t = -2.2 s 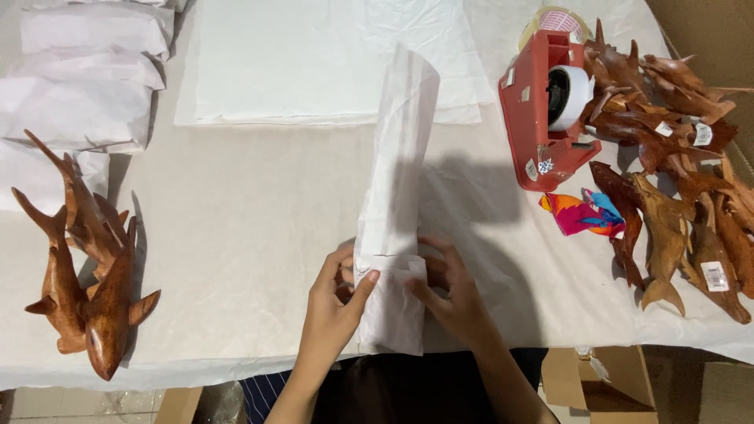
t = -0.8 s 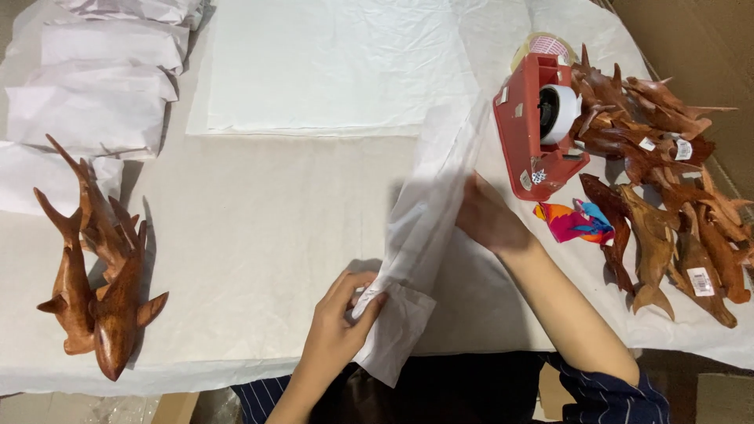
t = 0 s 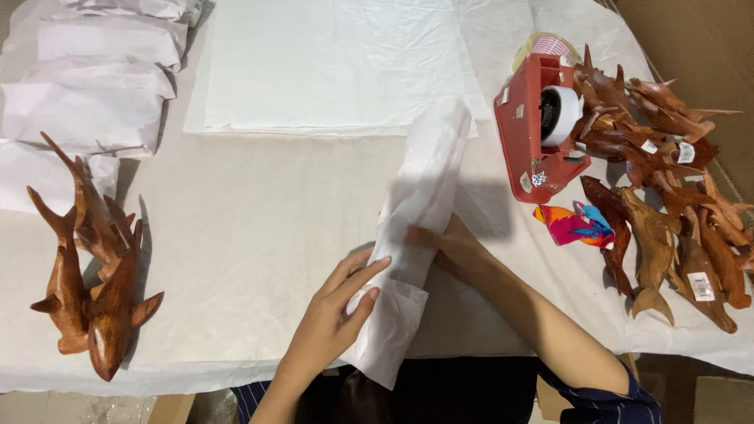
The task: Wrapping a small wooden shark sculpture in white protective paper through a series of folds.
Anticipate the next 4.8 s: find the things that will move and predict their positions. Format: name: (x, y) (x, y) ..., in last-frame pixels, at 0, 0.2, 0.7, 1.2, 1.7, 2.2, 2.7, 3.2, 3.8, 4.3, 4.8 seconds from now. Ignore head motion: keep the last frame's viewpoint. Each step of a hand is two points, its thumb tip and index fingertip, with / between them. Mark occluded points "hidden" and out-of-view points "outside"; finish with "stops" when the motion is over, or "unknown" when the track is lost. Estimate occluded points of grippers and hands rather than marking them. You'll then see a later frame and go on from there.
white paper-wrapped shark sculpture: (409, 247) (416, 249) (417, 242) (415, 242) (418, 245) (407, 238) (407, 243) (405, 243) (387, 237) (378, 236) (375, 232)
left hand: (374, 293)/(390, 262) (379, 298)/(396, 269) (379, 306)/(403, 282) (380, 306)/(404, 294) (376, 300)/(398, 276) (372, 289)/(382, 258) (371, 295)/(385, 264) (371, 292)/(381, 260) (357, 280)/(364, 248) (354, 278)/(358, 245) (352, 276)/(352, 242)
right hand: (405, 230)/(398, 217) (434, 201)/(420, 192) (501, 125)/(493, 106) (465, 104)/(461, 110) (470, 85)/(483, 108) (467, 178)/(456, 183) (410, 213)/(408, 203) (408, 209)/(409, 200) (416, 173)/(413, 160) (401, 194)/(399, 179) (390, 211)/(410, 165)

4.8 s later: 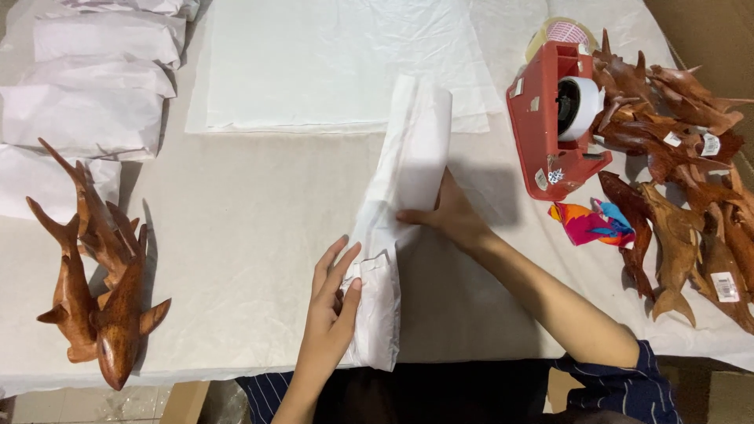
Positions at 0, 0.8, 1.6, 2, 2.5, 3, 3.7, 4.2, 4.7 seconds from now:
white paper-wrapped shark sculpture: (382, 236) (383, 244) (375, 272) (376, 286) (380, 292) (392, 298) (419, 263) (407, 275) (407, 273)
left hand: (358, 283)/(359, 247) (362, 291)/(373, 254) (361, 299)/(383, 261) (362, 296)/(364, 268) (363, 296)/(366, 269) (366, 303)/(367, 268) (368, 295)/(367, 284) (384, 289)/(385, 275) (370, 274)/(352, 304)
right hand: (397, 214)/(417, 164) (390, 185)/(395, 150) (381, 230)/(343, 220) (429, 224)/(364, 245) (438, 253)/(376, 256) (395, 315)/(378, 308) (465, 237)/(455, 212) (427, 264)/(421, 253) (430, 240)/(429, 255)

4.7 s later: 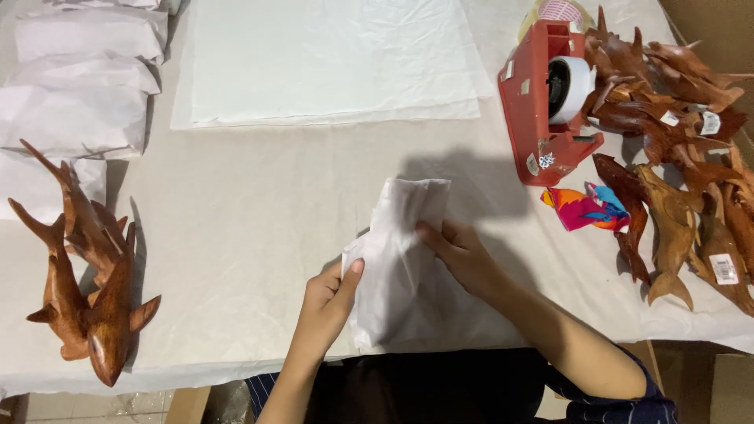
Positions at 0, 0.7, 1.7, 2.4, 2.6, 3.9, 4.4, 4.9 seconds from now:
white paper-wrapped shark sculpture: (397, 261) (400, 268) (418, 296) (406, 292) (406, 295) (425, 282) (399, 304) (391, 307)
left hand: (359, 263)/(342, 293) (367, 283)/(369, 252) (384, 317)/(391, 294) (375, 292)/(385, 286) (375, 292)/(382, 288) (382, 250)/(369, 236) (377, 276)/(387, 264) (367, 274)/(379, 264)
right hand: (421, 227)/(421, 243) (431, 234)/(433, 252) (444, 274)/(429, 274) (428, 316)/(399, 310) (421, 306)/(396, 298) (436, 288)/(418, 265) (434, 323)/(394, 312) (421, 286)/(405, 293)

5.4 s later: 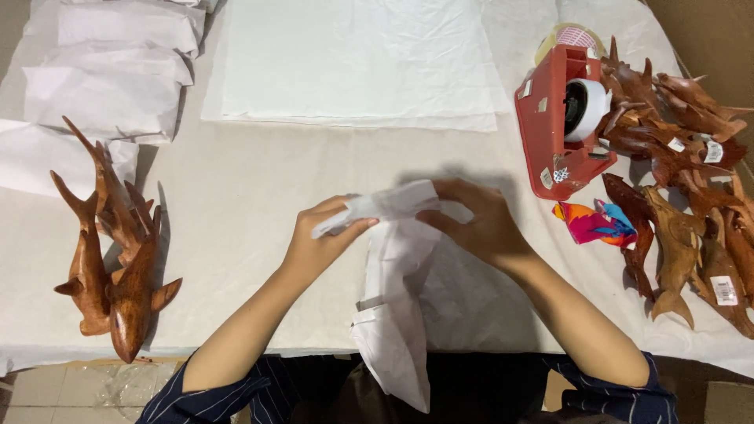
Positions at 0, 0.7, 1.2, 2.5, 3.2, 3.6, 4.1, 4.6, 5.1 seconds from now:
white paper-wrapped shark sculpture: (395, 271) (385, 263) (385, 263) (388, 262) (402, 298) (421, 308) (428, 306) (431, 285) (430, 230)
left hand: (380, 225)/(373, 218) (352, 198)/(331, 187) (357, 197)/(338, 180) (320, 346)/(318, 330) (413, 387)/(413, 343) (414, 383)/(424, 337) (422, 355)/(433, 336) (408, 321)/(418, 285) (417, 254)/(421, 229)
right hand: (421, 216)/(416, 186) (397, 192)/(389, 175) (401, 192)/(395, 183) (371, 184)/(375, 178) (387, 263)/(374, 257) (420, 283)/(392, 275) (465, 334)/(412, 310) (447, 305)/(428, 282) (600, 134)/(594, 144)

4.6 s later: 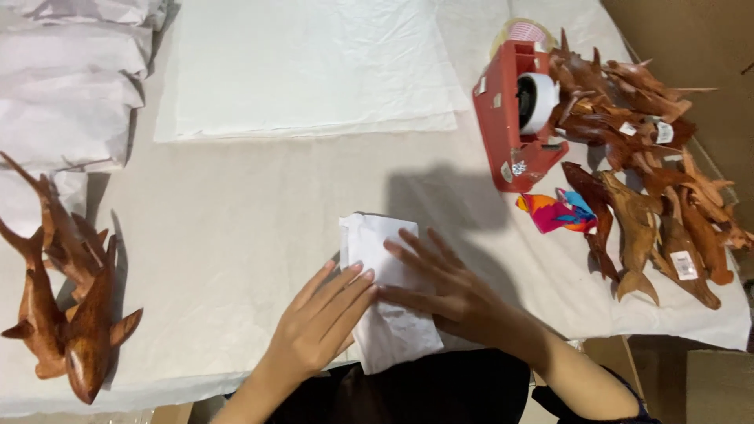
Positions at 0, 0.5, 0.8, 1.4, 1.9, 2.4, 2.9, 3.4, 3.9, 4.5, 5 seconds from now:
white paper-wrapped shark sculpture: (388, 289) (387, 233) (382, 233) (379, 230) stops
piece of clear tape: hidden hidden hidden hidden (551, 144) (551, 149) (549, 155) (546, 146) (548, 149) (547, 152) (522, 168)
left hand: (363, 329)/(373, 291) (376, 258)/(378, 233) (368, 254)/(372, 235) (366, 251)/(370, 235) (364, 250)/(368, 234) (360, 249)/(367, 234) (354, 248)/(366, 233) (355, 249)/(368, 234) (356, 249)/(368, 234) stops
right hand: (408, 306)/(385, 286) (548, 123)/(546, 132) (548, 125)/(548, 137) (562, 136)/(558, 151) (559, 151)/(543, 166) (591, 132)/(541, 158) (588, 150)/(536, 172) (550, 149)/(532, 163) (551, 151)/(532, 170) (550, 153)/(529, 169) (528, 168)/(513, 183)

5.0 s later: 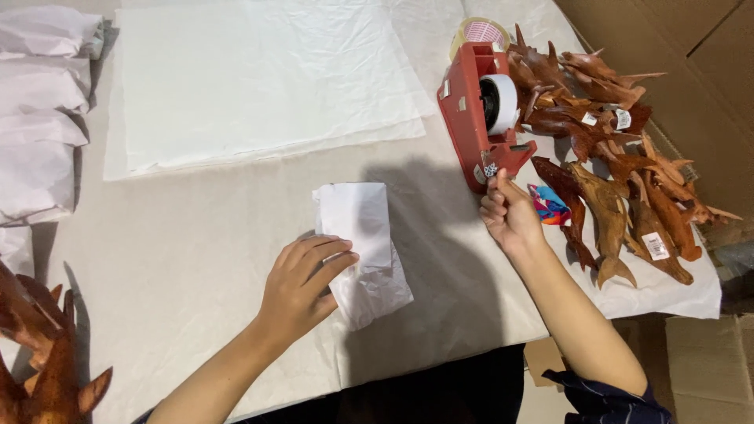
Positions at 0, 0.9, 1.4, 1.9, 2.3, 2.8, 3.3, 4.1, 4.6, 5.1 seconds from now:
white paper-wrapped shark sculpture: (360, 252) (361, 253) (360, 253) (363, 252) (363, 253) (364, 254) (362, 253) (336, 246) stops
piece of clear tape: (500, 168) (395, 204) (373, 207) (364, 185) (381, 180) (387, 181) (369, 195) (340, 243) (347, 249) (348, 253)
left hand: (349, 276)/(355, 260) (351, 277)/(354, 257) (350, 276)/(354, 257) (332, 275)/(353, 258) (342, 276)/(353, 259) (336, 274)/(353, 258) (328, 272)/(353, 255) (333, 263)/(331, 239) (342, 268)/(334, 244) (330, 262)/(338, 246)
right hand: (506, 169)/(493, 184) (405, 209)/(399, 206) (378, 214)/(370, 131) (375, 200)/(362, 194) (384, 192)/(375, 176) (390, 186)/(394, 175) (384, 196)/(381, 196) (361, 242)/(358, 251) (370, 250)/(358, 254) (370, 253)/(364, 260)

